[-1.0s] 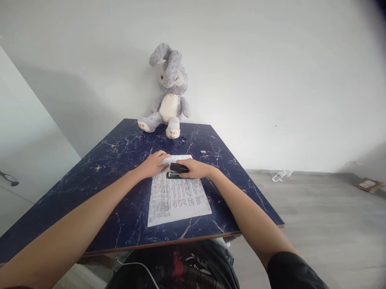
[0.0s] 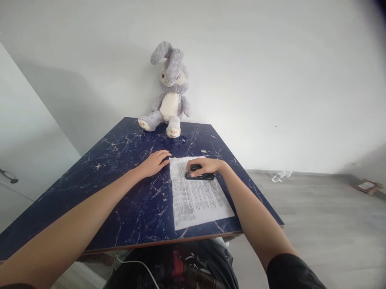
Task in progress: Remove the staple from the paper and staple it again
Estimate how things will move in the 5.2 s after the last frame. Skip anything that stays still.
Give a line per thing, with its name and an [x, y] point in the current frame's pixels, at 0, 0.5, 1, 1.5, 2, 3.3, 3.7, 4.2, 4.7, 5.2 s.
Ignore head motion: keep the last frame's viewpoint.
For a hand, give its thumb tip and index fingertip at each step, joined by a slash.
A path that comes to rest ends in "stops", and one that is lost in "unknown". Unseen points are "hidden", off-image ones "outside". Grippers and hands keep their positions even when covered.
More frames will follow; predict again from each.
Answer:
black stapler with orange button: [200, 173] [180, 181] [187, 174] [204, 150] [206, 163] [203, 165] [206, 169] [205, 172] stops
printed paper sheets: [198, 193] [174, 207] [183, 198] [179, 187] [178, 186] [177, 182] [176, 183] stops
left hand: [170, 160]/[172, 156] [171, 162]/[173, 159] [172, 165]/[174, 162] [168, 158]/[168, 156] [167, 156]/[166, 152] [167, 153]/[164, 149] [168, 153]/[165, 151] stops
right hand: [191, 177]/[189, 174] [167, 185]/[174, 181] [174, 175]/[180, 172] [200, 143]/[201, 145] [206, 167]/[196, 160] [196, 167]/[195, 166] [197, 170]/[196, 171] [202, 174]/[195, 173] [200, 174]/[197, 174] [198, 173]/[197, 174]

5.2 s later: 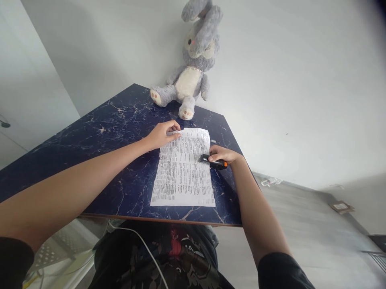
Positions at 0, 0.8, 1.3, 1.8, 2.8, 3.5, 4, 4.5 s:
black stapler with orange button: [213, 161] [212, 162] [223, 150] [187, 150] [218, 152] [144, 129] [167, 135] [205, 137]
printed paper sheets: [184, 168] [183, 168] [180, 174] [178, 177] [218, 179] [149, 167] [169, 179] [188, 178]
left hand: [181, 135]/[180, 132] [179, 135]/[178, 132] [175, 143]/[176, 138] [172, 133]/[173, 133] [170, 135]/[172, 136] [121, 97]/[124, 94] unknown
right hand: [208, 161]/[205, 162] [203, 162]/[197, 160] [217, 141]/[212, 148] [182, 135]/[188, 151] [215, 157]/[212, 145] [138, 132]/[142, 129] [164, 141]/[165, 136] [198, 139]/[200, 137]

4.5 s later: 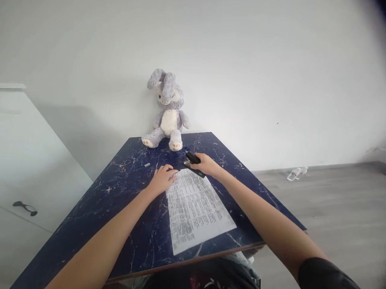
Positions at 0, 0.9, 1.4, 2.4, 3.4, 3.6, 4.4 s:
black stapler with orange button: [195, 164] [190, 179] [184, 178] [186, 180] [187, 178] stops
printed paper sheets: [196, 208] [187, 203] stops
left hand: [175, 178]/[178, 174] [166, 166]/[171, 166] [165, 164]/[170, 165] [179, 169]/[174, 166] [149, 170]/[151, 170] [151, 168]/[153, 170] [169, 173]/[173, 175]
right hand: [190, 167]/[192, 165] [195, 188]/[182, 177] [190, 187]/[181, 179] [179, 177]/[179, 165] [211, 161]/[210, 157] [195, 162]/[194, 161] [184, 182]/[183, 176]

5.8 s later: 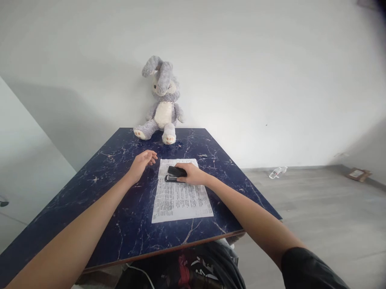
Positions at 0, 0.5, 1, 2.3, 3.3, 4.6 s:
black stapler with orange button: [177, 174] [213, 176] [167, 178] [192, 181] [212, 158] [209, 162]
printed paper sheets: [180, 190] [180, 190] [168, 197] [198, 199] [182, 184] [181, 188]
left hand: [152, 152]/[156, 155] [150, 149]/[157, 155] [128, 145]/[131, 150] [172, 173]/[176, 166] [164, 162]/[162, 153] [169, 166]/[166, 164]
right hand: [178, 180]/[176, 173] [214, 154]/[210, 156] [156, 165]/[154, 159] [181, 160]/[179, 161] [209, 152]/[208, 154] [203, 161]/[199, 160]

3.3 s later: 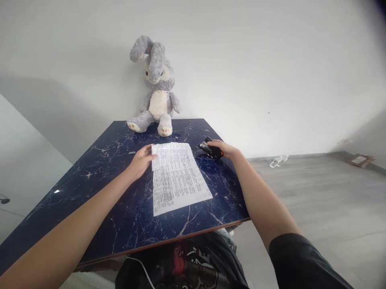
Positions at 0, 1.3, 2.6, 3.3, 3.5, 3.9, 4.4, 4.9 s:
black stapler with orange button: [210, 149] [207, 154] [207, 153] [208, 153] [210, 156] [210, 155] [212, 158] [210, 159]
left hand: [159, 155]/[157, 146] [164, 159]/[162, 157] [163, 156]/[165, 153] [158, 153]/[159, 149] stops
right hand: [207, 143]/[205, 145] [200, 152]/[196, 151] [200, 153]/[196, 152] [203, 155]/[198, 155] [206, 157]/[199, 158] [206, 158]/[200, 159] [208, 162]/[201, 162] [203, 166]/[201, 166]

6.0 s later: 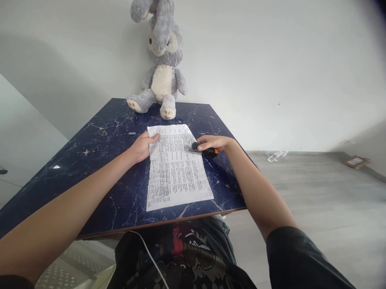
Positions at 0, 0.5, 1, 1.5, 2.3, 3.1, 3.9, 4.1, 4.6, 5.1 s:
black stapler with orange button: [205, 149] [204, 149] [204, 149] [204, 150] [212, 145] [176, 155] [181, 155] [178, 154] [175, 142] [180, 149]
left hand: [161, 135]/[163, 131] [161, 135]/[163, 131] [161, 135]/[163, 131] [161, 135]/[164, 132] [161, 141]/[160, 132] [162, 151]/[172, 147] [157, 128]/[165, 137] [157, 128]/[165, 137] [165, 137]/[167, 138] [155, 129]/[154, 134]
right hand: [197, 151]/[195, 153] [195, 150]/[194, 153] [193, 146]/[193, 153] [191, 146]/[192, 152] [200, 141]/[203, 146] [170, 159]/[178, 158] [186, 162]/[176, 153] [179, 161]/[172, 154] [179, 142]/[167, 140] [179, 154]/[176, 149]

